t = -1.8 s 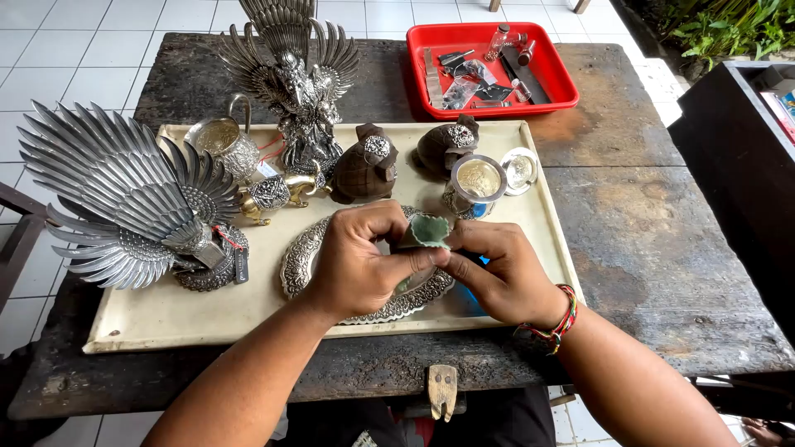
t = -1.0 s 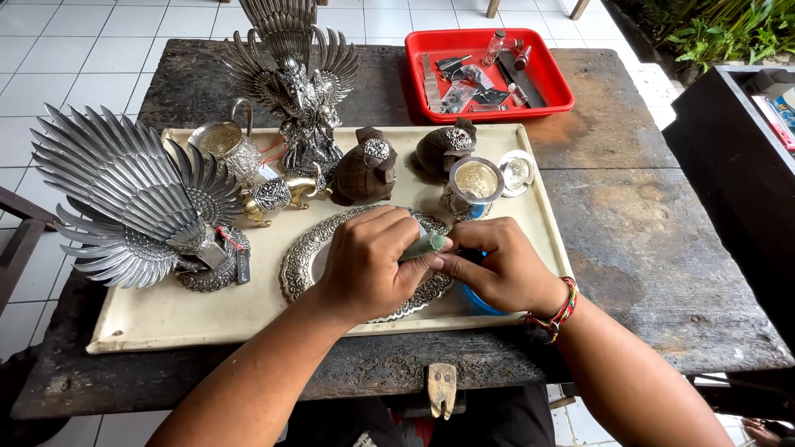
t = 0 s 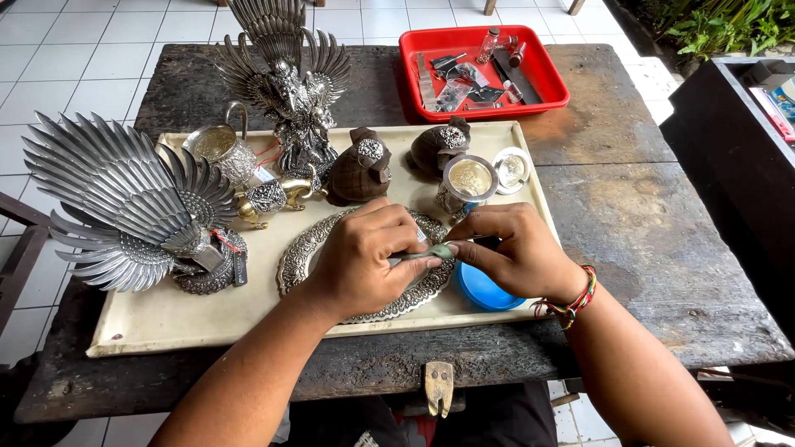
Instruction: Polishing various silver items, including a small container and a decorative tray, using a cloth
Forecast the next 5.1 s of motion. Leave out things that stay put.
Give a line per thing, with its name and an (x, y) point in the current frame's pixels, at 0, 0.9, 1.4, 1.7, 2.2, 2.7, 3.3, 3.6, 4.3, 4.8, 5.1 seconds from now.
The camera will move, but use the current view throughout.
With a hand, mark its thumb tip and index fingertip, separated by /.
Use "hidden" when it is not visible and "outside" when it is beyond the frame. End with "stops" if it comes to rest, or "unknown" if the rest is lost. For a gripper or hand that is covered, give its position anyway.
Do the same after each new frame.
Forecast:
green polishing cloth: (431, 252) (442, 251) (442, 251) (435, 259) (450, 274) (424, 256) (408, 235) (414, 231) (416, 229) (421, 247) (402, 231)
small silver spoon: hidden hidden hidden hidden hidden hidden (440, 234) (441, 235) (443, 239) (444, 242) (464, 221)
left hand: (437, 255)/(415, 258) (436, 255)/(429, 258) (442, 255)/(430, 265) (446, 269)/(412, 272) (463, 277)/(429, 284) (451, 256)/(422, 268) (434, 239)/(422, 244) (433, 238)/(418, 196) (422, 236)/(405, 239) (434, 246)/(414, 251) (411, 214)/(397, 226)
right hand: (447, 243)/(447, 244) (447, 245)/(448, 246) (452, 245)/(453, 250) (444, 256)/(449, 262) (448, 269)/(448, 274) (444, 256)/(444, 262) (448, 231)/(431, 228) (442, 240)/(425, 239) (440, 237)/(424, 235) (453, 236)/(440, 237) (478, 219)/(467, 217)

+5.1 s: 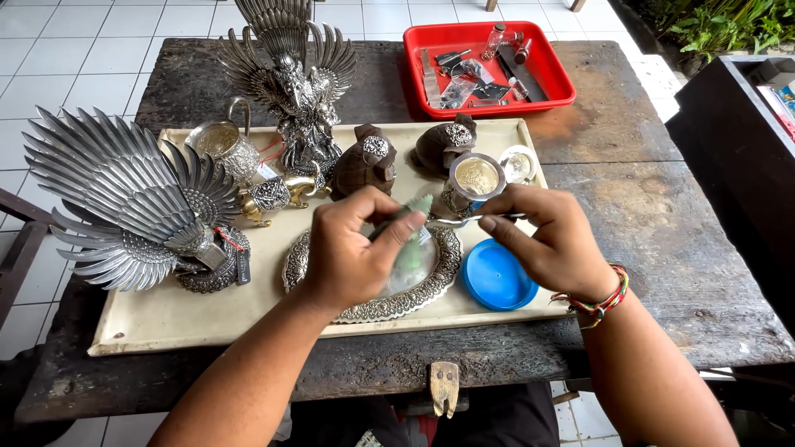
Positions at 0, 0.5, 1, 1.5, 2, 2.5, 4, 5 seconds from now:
green polishing cloth: (410, 230) (430, 223) (444, 237) (426, 252) (422, 235) (417, 239) (387, 209) (424, 209)
small silver spoon: (472, 220) (464, 219) (460, 225) (458, 227) (456, 229) (448, 238) (483, 201) (473, 196)
left hand: (420, 212)/(404, 224) (420, 216)/(437, 206) (435, 225)/(440, 215) (437, 226)/(424, 222) (433, 231)/(434, 224) (437, 236)/(422, 233) (376, 194)/(401, 193) (430, 222)/(415, 181)
right hand: (486, 218)/(474, 216) (477, 221)/(472, 221) (470, 228)/(467, 231) (460, 238)/(461, 242) (465, 229)/(462, 229) (452, 239)/(450, 245) (540, 181)/(538, 205) (509, 183)/(509, 206)

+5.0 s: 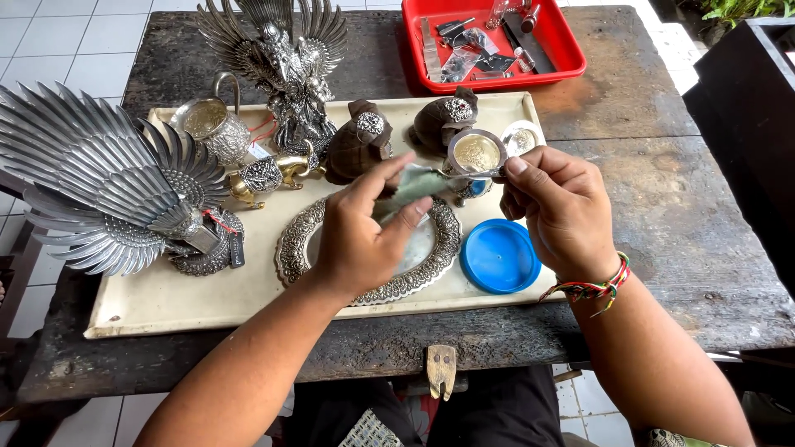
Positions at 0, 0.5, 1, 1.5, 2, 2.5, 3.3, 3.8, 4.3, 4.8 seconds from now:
green polishing cloth: (420, 189) (405, 200) (417, 205) (348, 159) (402, 176) (438, 198) (446, 200) (440, 196) (425, 188) (421, 180)
small silver spoon: (473, 175) (463, 193) (467, 193) (475, 178) (459, 194) (485, 181) (490, 180) stops
left hand: (426, 203)/(410, 159) (415, 195)/(395, 203) (415, 201)/(393, 206) (357, 159)/(359, 158) (402, 183)/(408, 173) (434, 213)/(439, 202) (467, 249)/(465, 195) (479, 272)/(481, 172) (489, 259)/(477, 161) (474, 254)/(454, 154)
right hand: (511, 160)/(511, 185) (496, 186)/(499, 210) (493, 183)/(496, 207) (526, 152)/(526, 176) (505, 166)/(509, 191) (520, 159)/(521, 176) (523, 153)/(543, 186) (494, 167)/(496, 189) (490, 171)/(491, 193) (519, 163)/(524, 194)

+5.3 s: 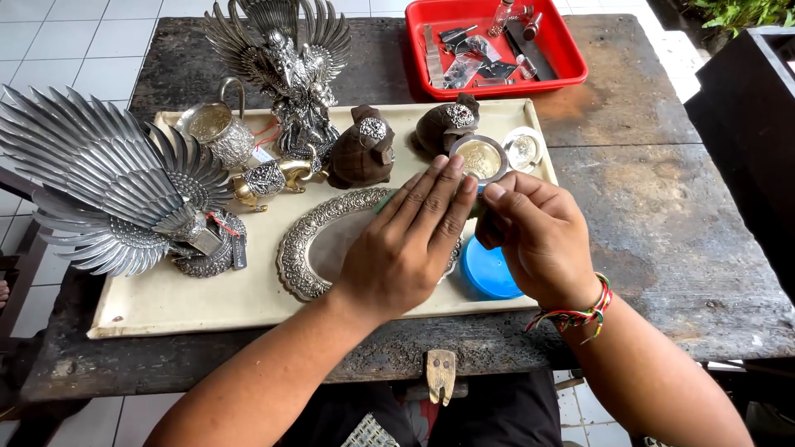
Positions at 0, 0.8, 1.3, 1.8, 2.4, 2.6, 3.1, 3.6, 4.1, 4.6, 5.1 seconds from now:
green polishing cloth: (429, 202) (437, 225) (461, 214) (435, 228) (434, 236) (435, 231) (428, 237) (419, 226) (429, 232) (435, 229) (434, 213)
small silver spoon: (474, 185) (447, 186) (476, 169) (404, 205) (401, 210) (402, 227) (392, 202) (405, 191) (410, 187) (399, 209) (396, 187)
left hand: (452, 221)/(473, 182) (434, 242)/(430, 164) (437, 241)/(458, 189) (436, 240)/(438, 213) (411, 224)/(422, 223) (424, 242)/(423, 228) (410, 222)/(412, 210) (412, 212)/(417, 204) (424, 211)/(427, 197) (412, 217)/(382, 157) (417, 202)/(402, 192)
right hand: (491, 187)/(496, 214) (450, 241)/(458, 217) (468, 221)/(464, 227) (456, 250)/(449, 232) (447, 254)/(444, 246) (446, 248)/(468, 252) (475, 217)/(451, 242) (433, 253)/(421, 251) (433, 248)/(431, 247) (441, 236)/(434, 238) (438, 228)/(437, 234)

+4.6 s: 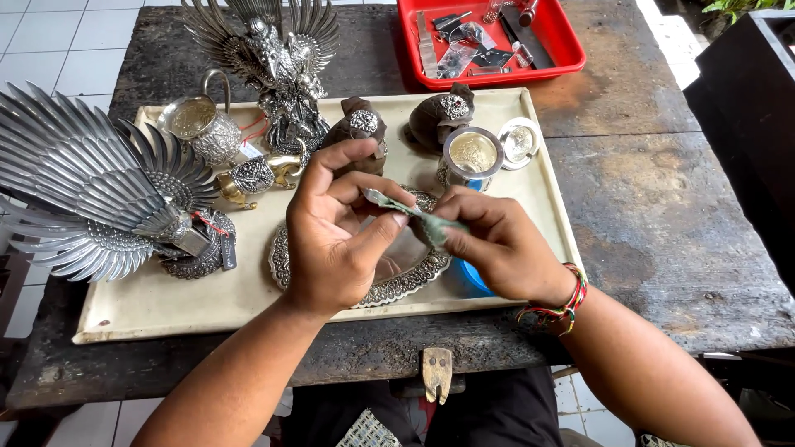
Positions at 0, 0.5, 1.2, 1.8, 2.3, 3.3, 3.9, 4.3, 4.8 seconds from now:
green polishing cloth: (429, 225) (427, 209) (427, 217) (423, 227) (413, 223) (423, 229) (432, 228) (430, 219) (430, 229)
small silver spoon: (391, 205) (388, 182) (401, 188) (394, 187) (394, 175) (409, 203) (415, 213) (406, 210) hidden
left hand: (405, 213)/(373, 151) (409, 198)/(394, 187) (413, 201)/(415, 211) (400, 198)/(402, 203) (393, 200)/(386, 158) (414, 205)/(413, 175) (427, 213)/(422, 180) (415, 210)/(413, 171) (420, 212)/(423, 215)
right hand: (435, 232)/(428, 234) (432, 224)/(431, 230) (419, 240)/(427, 245) (416, 253)/(431, 243) (420, 242)/(416, 232) (423, 227)/(417, 227) (437, 224)/(442, 232) (435, 223)/(438, 227) (445, 224)/(443, 218)

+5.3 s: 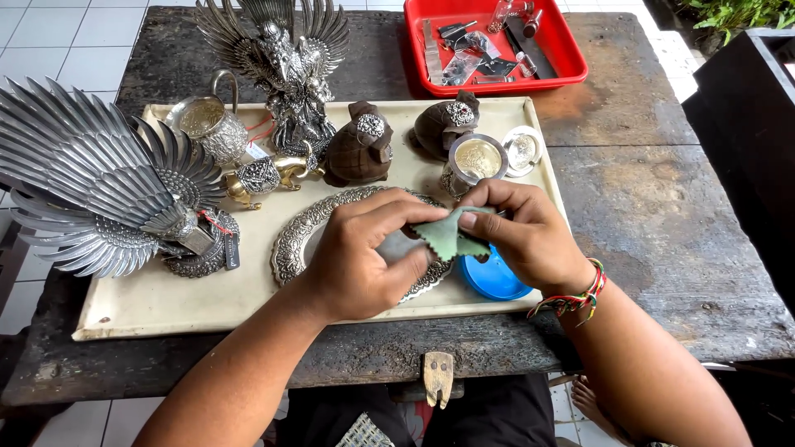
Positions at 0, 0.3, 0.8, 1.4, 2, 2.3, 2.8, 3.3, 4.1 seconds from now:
green polishing cloth: (450, 233) (449, 248) (438, 237) (450, 261) (444, 238) (443, 242) (440, 240) (435, 244) (437, 236)
left hand: (432, 242)/(447, 216) (437, 238)/(442, 241) (434, 231)/(425, 232) (455, 259)/(457, 236) (431, 228)/(447, 205) (433, 237)/(428, 234) (431, 233)/(416, 243) (428, 236)/(403, 244) (429, 228)/(437, 232)
right hand: (460, 221)/(456, 223) (455, 235)/(452, 229) (450, 239)/(446, 226) (450, 249)/(460, 258) (447, 250)/(436, 242) (444, 244)/(447, 244) (445, 241)/(447, 247) (442, 244)/(447, 258) (448, 240)/(435, 241)

